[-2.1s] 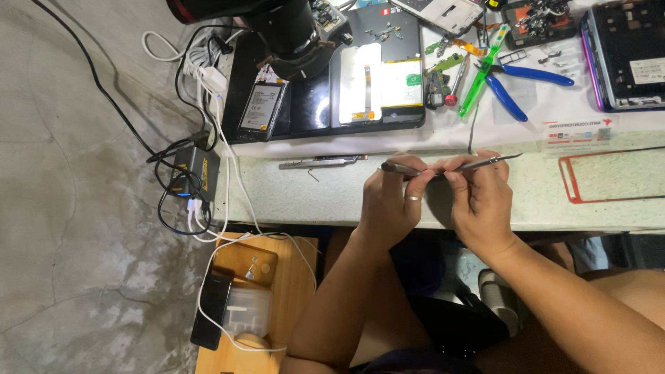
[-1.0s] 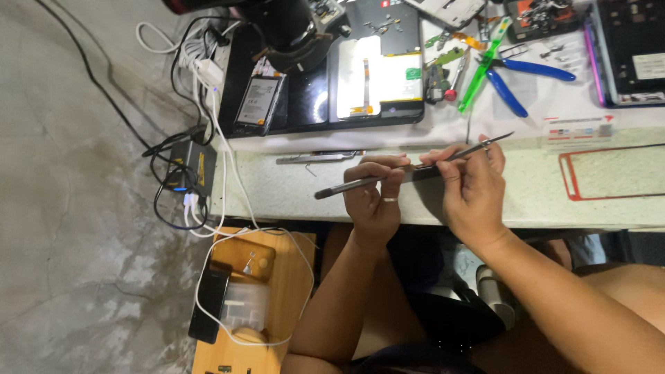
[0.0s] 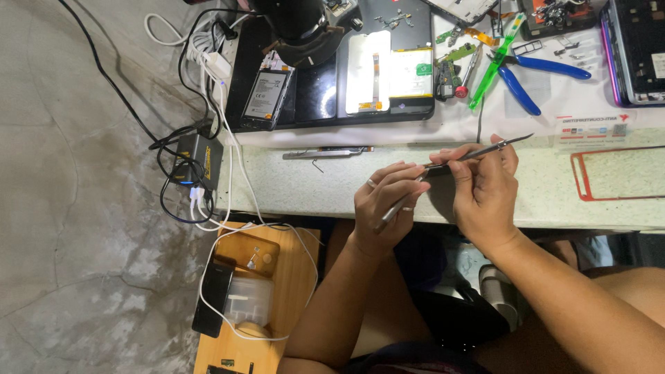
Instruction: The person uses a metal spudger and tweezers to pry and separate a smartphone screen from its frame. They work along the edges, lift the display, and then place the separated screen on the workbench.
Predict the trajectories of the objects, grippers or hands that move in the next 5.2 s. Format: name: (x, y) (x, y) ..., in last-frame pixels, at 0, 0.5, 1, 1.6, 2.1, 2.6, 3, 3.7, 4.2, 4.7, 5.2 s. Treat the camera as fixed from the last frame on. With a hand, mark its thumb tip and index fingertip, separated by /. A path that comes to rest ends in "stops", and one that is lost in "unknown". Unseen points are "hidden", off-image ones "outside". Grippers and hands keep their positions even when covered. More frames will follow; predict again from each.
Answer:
smartphone screen assembly: (445, 169) (449, 172) (446, 173) (472, 168) (482, 171) (483, 167) (482, 167) (491, 170) (490, 168) (486, 171) (466, 169)
knurled metal pry knife: (400, 203) (399, 151) (386, 162) (409, 167) (409, 195) (423, 203) (435, 202) (442, 187) (452, 184) (434, 148) (411, 153)
slim double-ended metal spudger: (486, 150) (491, 155) (484, 153) (520, 159) (532, 149) (530, 145) (531, 145) (538, 148) (537, 146) (529, 152) (513, 154)
left hand: (427, 189)/(421, 183) (426, 158)/(413, 150) (419, 163)/(408, 157) (446, 165)/(433, 160) (444, 183)/(432, 179) (459, 185)/(449, 185) (468, 185)/(460, 182) (473, 181)/(466, 174) (480, 179)/(473, 171) (459, 160)/(450, 148) (434, 164)/(430, 154)
right hand: (454, 162)/(456, 160) (456, 164)/(459, 162) (453, 166)/(451, 165) (485, 162)/(487, 163) (496, 161)/(499, 161) (494, 156)/(497, 157) (495, 156)/(496, 156) (499, 160)/(502, 160) (499, 157)/(502, 158) (492, 163)/(495, 163) (482, 161)/(484, 160)

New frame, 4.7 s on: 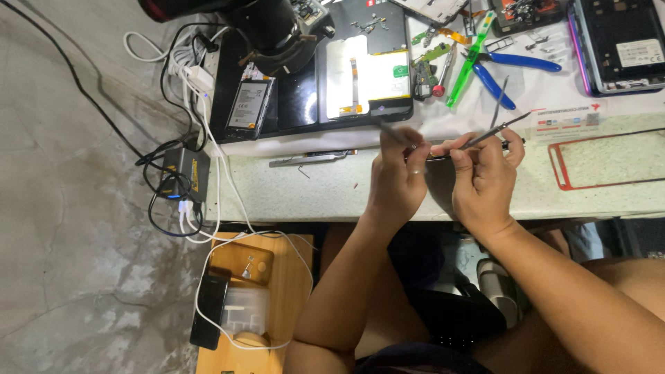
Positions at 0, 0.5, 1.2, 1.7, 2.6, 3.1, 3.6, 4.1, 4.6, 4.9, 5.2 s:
smartphone screen assembly: (451, 156) (434, 157) (442, 183) (429, 153) (428, 133) (429, 136) (432, 138) (446, 130) (449, 133) (454, 134) (454, 134)
knurled metal pry knife: (400, 138) (381, 145) (413, 216) (376, 170) (373, 153) (374, 154) (328, 152) (415, 130) (420, 132) (425, 135) (430, 135)
slim double-ended metal spudger: (488, 134) (477, 139) (529, 100) (605, 90) (533, 94) (523, 107) (528, 96) (533, 97) stops
left hand: (425, 148)/(415, 137) (403, 154)/(398, 145) (415, 223)/(399, 210) (403, 166)/(388, 160) (400, 144)/(386, 138) (402, 146)/(388, 141) (348, 136)/(368, 139) (450, 128)/(448, 113) (452, 129)/(446, 126) (456, 133)/(451, 129) (461, 134)/(453, 131)
right hand: (456, 148)/(459, 148) (449, 148)/(450, 146) (510, 120)/(503, 118) (600, 85)/(606, 77) (489, 112)/(490, 106) (482, 119)/(481, 117) (486, 116)/(490, 110) (491, 119)/(493, 109) (491, 120)/(495, 111) stops

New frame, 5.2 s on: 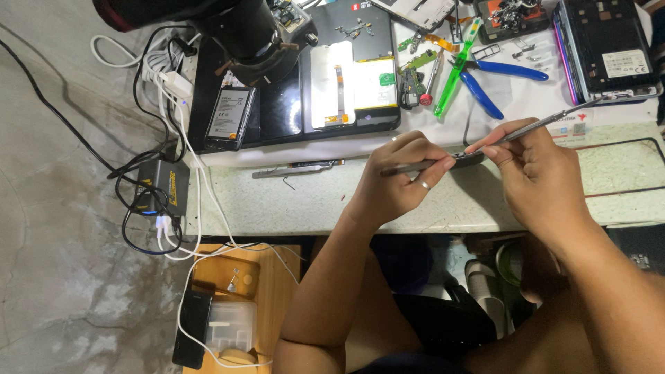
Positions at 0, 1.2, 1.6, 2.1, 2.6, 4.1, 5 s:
smartphone screen assembly: (445, 163) (442, 172) (431, 175) (422, 174) (423, 173) (409, 178) (397, 179)
knurled metal pry knife: (418, 165) (410, 159) (386, 175) (377, 169) (377, 178) (344, 172) (319, 176)
slim double-ended metal spudger: (533, 126) (488, 147) (479, 151) (461, 157) (460, 149) (442, 152) (438, 155)
left hand: (452, 166)/(443, 162) (438, 157)/(420, 166) (415, 176)/(400, 172) (404, 168)/(390, 159) (407, 181)/(391, 171) (371, 170)/(355, 161) (353, 177)/(335, 168)
right hand: (488, 150)/(492, 140) (454, 166)/(455, 159) (444, 166)/(447, 162) (429, 171)/(430, 167) (426, 165)/(429, 160) (416, 166)/(416, 163) (406, 169)/(407, 169)

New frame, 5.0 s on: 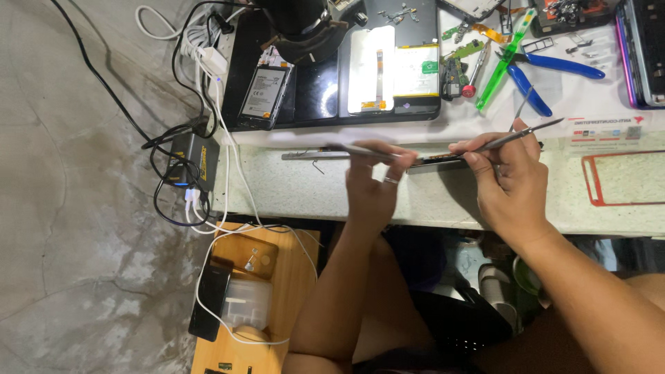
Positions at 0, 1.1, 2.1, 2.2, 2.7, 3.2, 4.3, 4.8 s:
smartphone screen assembly: (457, 161) (471, 158) (479, 152) (480, 150) (469, 161) (461, 159) (454, 160) (471, 157)
knurled metal pry knife: (372, 153) (399, 151) (398, 155) (400, 157) (397, 164) (397, 162) (400, 161) (380, 157)
slim double-ended metal spudger: (509, 137) (526, 120) (618, 99) (583, 111) (453, 153) (449, 138) (475, 129) (472, 145)
left hand: (408, 156)/(391, 145) (431, 155)/(421, 141) (431, 155)/(413, 143) (434, 153)/(415, 142) (433, 163)/(412, 152) (428, 160)/(409, 151) (430, 161)/(414, 154) (424, 161)/(404, 153)
right hand: (469, 152)/(471, 151) (479, 145)/(481, 138) (592, 109)/(596, 102) (567, 112)/(566, 106) (451, 167)/(464, 160) (446, 154)/(458, 154) (456, 153)/(450, 158) (569, 97)/(567, 100)

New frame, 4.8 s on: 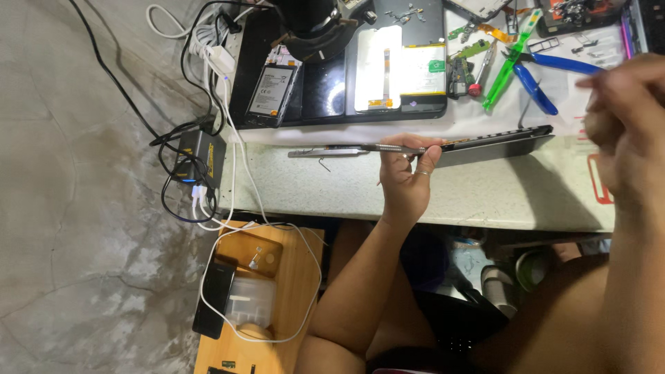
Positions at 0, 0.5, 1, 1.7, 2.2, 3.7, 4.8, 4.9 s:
smartphone screen assembly: (486, 146) (474, 163) (465, 169) (474, 165) (493, 166) (521, 174) (517, 182) (522, 183)
knurled metal pry knife: (393, 149) (397, 156) (375, 149) (368, 152) (401, 168) stops
slim double-ended metal spudger: (488, 134) (485, 150) (457, 185) (468, 189) (478, 204) (503, 214) (497, 221) (501, 222)
left hand: (438, 151)/(419, 143) (432, 157)/(417, 151) (387, 145)/(392, 140) (375, 157)/(373, 143) (411, 242)/(403, 236) (443, 256)/(428, 253) (483, 170)/(454, 168) (495, 178)/(463, 164)
right hand: (588, 82)/(586, 85) (467, 159)/(477, 148) (453, 163)/(456, 149) (466, 162)/(470, 156) (474, 171)/(481, 162) (500, 179)/(507, 168) (495, 188)/(504, 180) (497, 189)/(506, 181)

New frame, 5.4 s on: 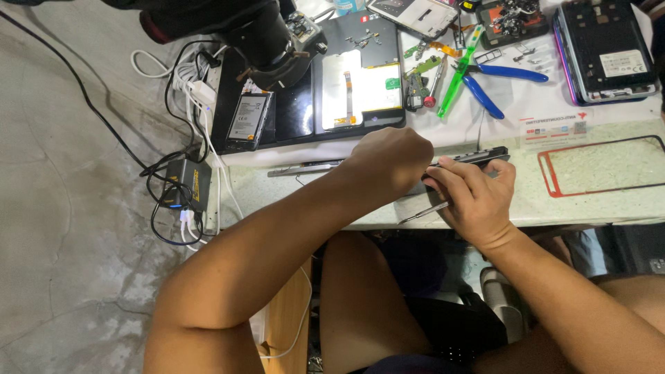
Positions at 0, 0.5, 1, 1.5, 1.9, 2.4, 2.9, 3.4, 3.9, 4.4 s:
smartphone screen assembly: (452, 168) (447, 174) (438, 174) (434, 178) (435, 184) (435, 189) (436, 146) (424, 136) (429, 133) (424, 127)
knurled metal pry knife: (356, 168) (356, 168) (356, 168) (356, 168) (364, 176) (345, 162) (344, 122) (376, 149) (366, 112) (369, 60)
slim double-ended metal spudger: (436, 208) (433, 211) (427, 208) (425, 213) (424, 221) (429, 220) (488, 164) (465, 151) (467, 141) (468, 145)
left hand: (413, 170)/(409, 174) (401, 164)/(413, 157) (369, 166)/(367, 139) (401, 247)/(394, 241) (357, 191)/(356, 181) (344, 165)/(337, 167) (327, 128)/(330, 114) (397, 135)/(373, 123) (385, 114)/(366, 86) (388, 84)/(375, 54)
right hand: (429, 178)/(434, 169) (430, 180)/(433, 171) (424, 178)/(425, 169) (420, 181)/(423, 174) (421, 187)/(422, 181) (436, 199)/(432, 195) (453, 154)/(471, 147) (437, 145)/(455, 137) (439, 136)/(458, 128) (436, 134)/(458, 114)

